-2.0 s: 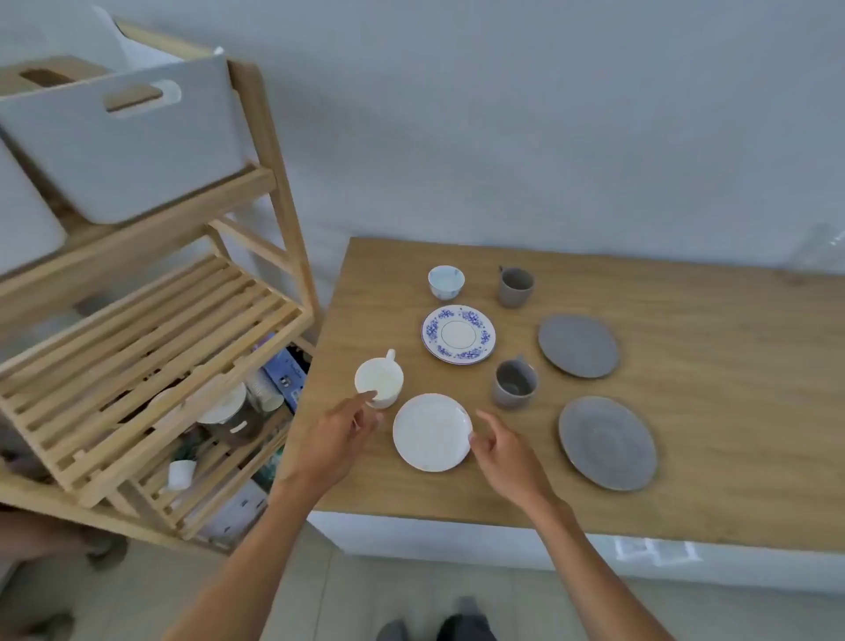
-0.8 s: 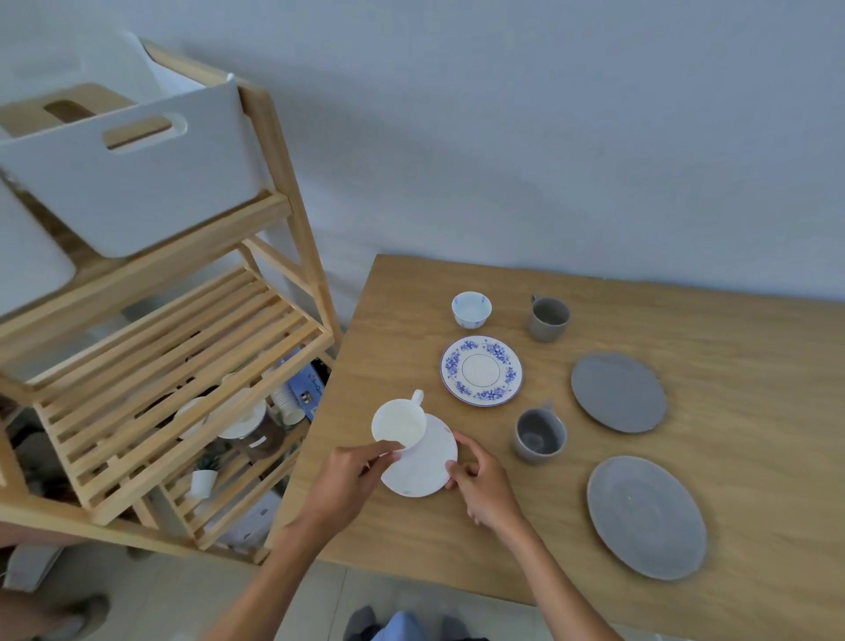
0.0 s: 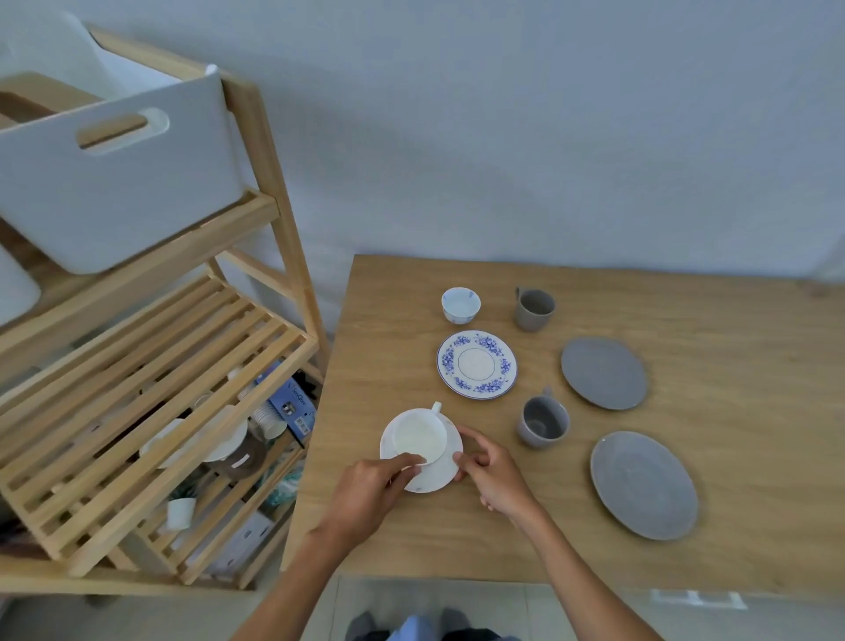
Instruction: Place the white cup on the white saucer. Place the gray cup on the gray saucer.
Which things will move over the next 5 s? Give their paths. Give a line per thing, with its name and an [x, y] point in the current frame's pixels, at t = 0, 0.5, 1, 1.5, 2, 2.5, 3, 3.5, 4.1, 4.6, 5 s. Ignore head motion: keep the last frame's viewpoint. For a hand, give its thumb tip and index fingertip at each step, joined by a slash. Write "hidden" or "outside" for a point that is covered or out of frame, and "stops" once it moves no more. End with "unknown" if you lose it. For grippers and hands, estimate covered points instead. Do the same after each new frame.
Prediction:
larger gray cup: [543, 420] [543, 420] [543, 420] [543, 420] [543, 422] [536, 424] [547, 429] [576, 448] [559, 442] [563, 443] [570, 442]
larger gray saucer: [643, 484] [643, 484] [643, 484] [643, 484] [644, 487] [604, 471] [566, 457] [562, 458] [553, 458] stops
left hand: [415, 467]/[424, 459] [417, 476]/[420, 450] [489, 491]/[490, 468] [550, 459]/[548, 429] [564, 452]/[566, 440] [564, 455]/[556, 446] [578, 458]/[570, 449] [599, 476]/[595, 465] [578, 472]/[579, 462] [584, 469]/[581, 459] [576, 463]/[584, 442]
right hand: [456, 451]/[455, 424] [461, 450]/[461, 428] [530, 470]/[519, 449] [686, 464]/[671, 446] [692, 486]/[676, 459] [650, 472]/[640, 436] [612, 455]/[605, 422] [611, 454]/[605, 420] [603, 447]/[594, 416] [602, 445]/[595, 418] [615, 439]/[605, 423]

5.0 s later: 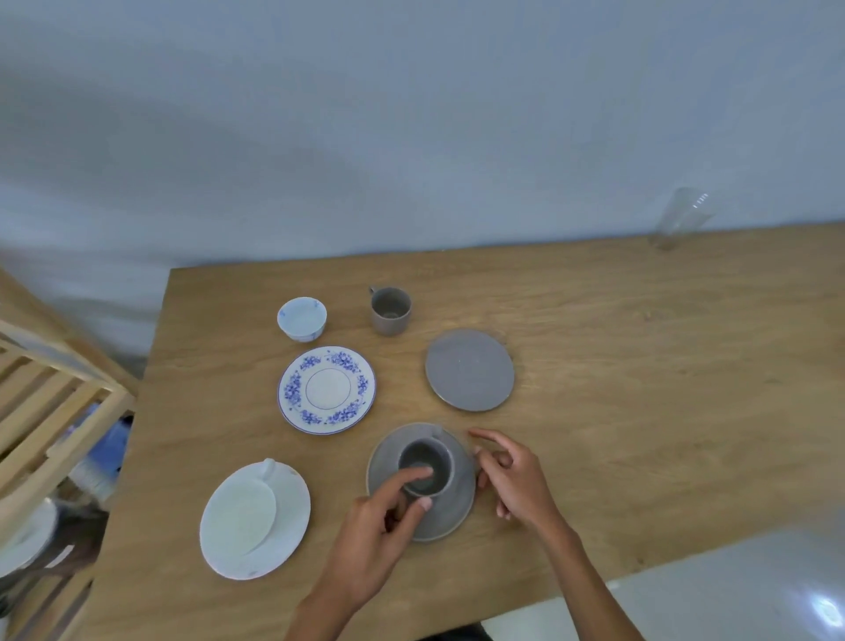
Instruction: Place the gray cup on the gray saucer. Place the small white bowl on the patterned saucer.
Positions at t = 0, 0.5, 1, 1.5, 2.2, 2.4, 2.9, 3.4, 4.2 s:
smaller gray cup: [389, 309] [389, 309] [390, 306] [426, 329] [442, 338] stops
smaller gray saucer: [470, 370] [470, 370] [463, 367] [443, 359] stops
left hand: [425, 500]/[432, 474] [384, 336]/[377, 315] [401, 318]/[397, 312] [432, 350]/[436, 339] [438, 354]/[447, 348] [431, 356]/[444, 350] [432, 359]/[432, 334] [310, 347]/[316, 324] [297, 339]/[300, 327]
right hand: [479, 446]/[469, 430] [517, 386]/[522, 365] [499, 366]/[500, 338] [476, 347]/[475, 325] [478, 348]/[476, 325] [479, 348]/[476, 325] [492, 348]/[486, 336] [446, 360]/[435, 353] [362, 378]/[358, 353]

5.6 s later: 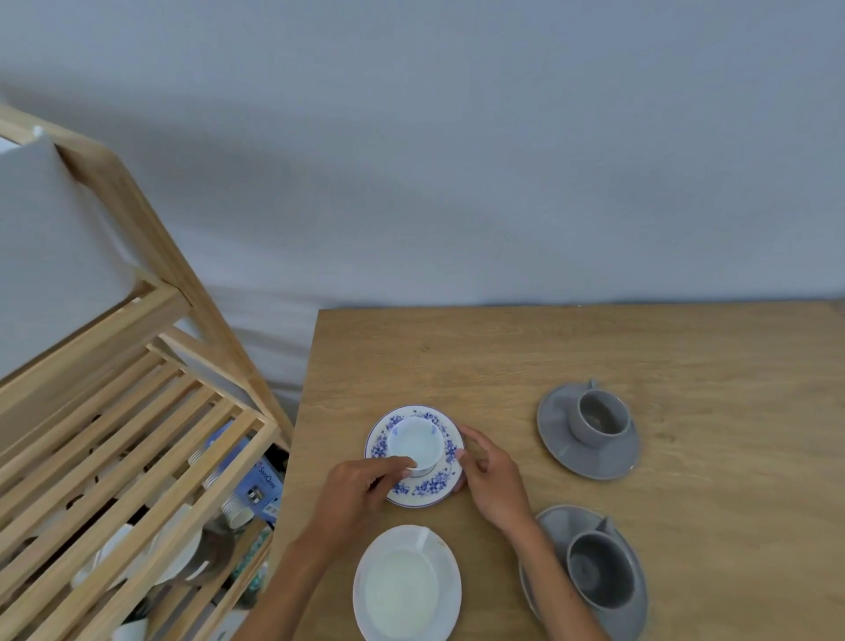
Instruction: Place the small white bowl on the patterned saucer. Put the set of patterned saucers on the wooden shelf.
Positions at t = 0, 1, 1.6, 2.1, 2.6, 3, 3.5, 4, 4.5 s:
small white bowl: [415, 444] [419, 447] [416, 451] [408, 492] outside outside outside [9, 618] outside
blue patterned saucer: [416, 457] [416, 456] [415, 462] [408, 508] outside outside outside [32, 620] [9, 579]
left hand: [405, 472]/[413, 460] [350, 447]/[349, 426] [383, 473]/[375, 435] [369, 535]/[354, 482] outside outside outside outside outside
right hand: [456, 449]/[450, 424] [460, 449]/[455, 425] [451, 462]/[455, 432] [458, 497]/[453, 461] outside/[338, 613] outside outside/[85, 620] [75, 570]/[54, 555] [55, 532]/[26, 525]

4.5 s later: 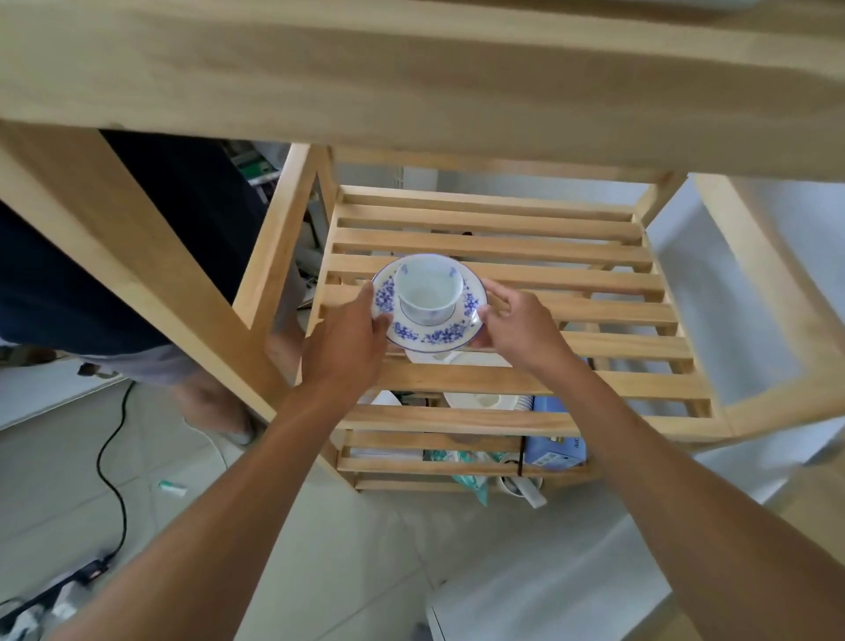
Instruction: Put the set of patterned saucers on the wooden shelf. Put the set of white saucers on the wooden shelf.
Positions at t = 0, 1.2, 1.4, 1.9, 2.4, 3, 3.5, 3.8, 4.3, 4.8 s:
white cup: outside outside outside outside outside outside outside outside [596, 439] [542, 313]
white saucer: outside outside outside outside outside outside outside outside [579, 456] [534, 337]
small white bowl: [429, 288] [404, 229] stops
blue patterned saucer: [428, 304] [405, 244] stops
left hand: [384, 308]/[374, 277] [379, 277]/[367, 252] [386, 326]/[393, 303] outside/[369, 617] outside outside outside outside [523, 465]/[520, 395] [499, 338]/[499, 320]
right hand: [487, 306]/[472, 278] [457, 266]/[452, 248] [463, 309]/[454, 293] outside/[532, 596] outside outside outside outside [641, 493]/[651, 441] [579, 361]/[587, 330]

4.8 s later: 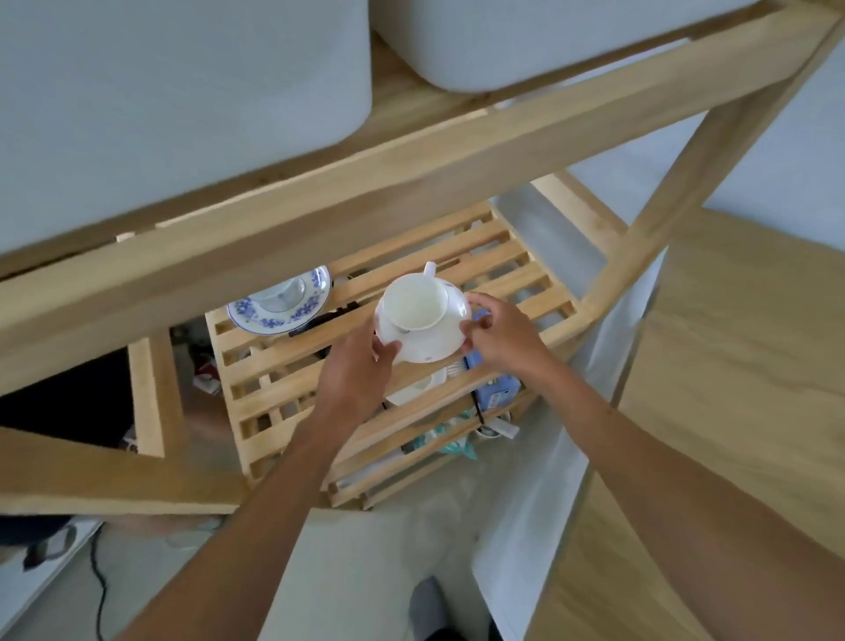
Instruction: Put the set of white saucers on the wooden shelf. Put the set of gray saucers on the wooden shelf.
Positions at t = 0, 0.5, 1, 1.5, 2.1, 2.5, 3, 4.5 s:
white cup: [415, 303] [413, 256] [419, 218] [416, 202] stops
white saucer: [422, 321] [422, 276] [427, 240] [433, 233] stops
left hand: [395, 338]/[389, 321] [401, 291]/[385, 275] [403, 245]/[379, 221] [409, 255]/[395, 256] [468, 369]/[467, 368] outside outside outside
right hand: [464, 322]/[461, 293] [459, 276]/[449, 257] [458, 231]/[448, 216] [465, 232]/[464, 217] [538, 363]/[522, 341] [793, 640]/[757, 574] outside outside

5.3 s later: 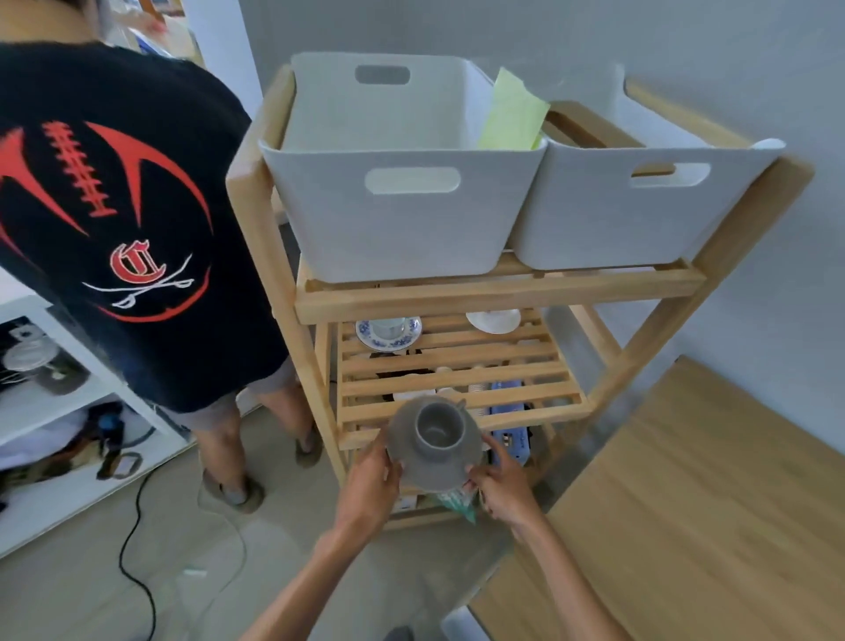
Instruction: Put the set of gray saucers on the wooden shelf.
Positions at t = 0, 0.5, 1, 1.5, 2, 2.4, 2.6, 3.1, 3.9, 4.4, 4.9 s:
larger gray cup: [440, 427] [417, 399] [413, 393] [408, 380] stops
larger gray saucer: [434, 444] [417, 418] [414, 414] [408, 399] [403, 393] stops
smaller gray cup: outside outside outside outside outside outside outside outside outside [763, 575] [588, 452]
smaller gray saucer: outside outside outside outside outside outside outside outside outside [726, 580] [571, 465]
left hand: [403, 461]/[401, 424] [388, 430]/[384, 400] [398, 437]/[377, 403] [395, 426]/[377, 397] [391, 442]/[374, 416] [528, 504]/[536, 491] [645, 565]/[646, 546] outside outside [714, 606]/[700, 551] [549, 486]/[542, 452]
right hand: [468, 471]/[476, 436] [446, 437]/[453, 402] [422, 446]/[435, 395] [424, 427]/[434, 380] [455, 437]/[449, 423] [587, 518]/[578, 499] [720, 614]/[715, 592] outside outside outside/[816, 611] [620, 501]/[635, 468]

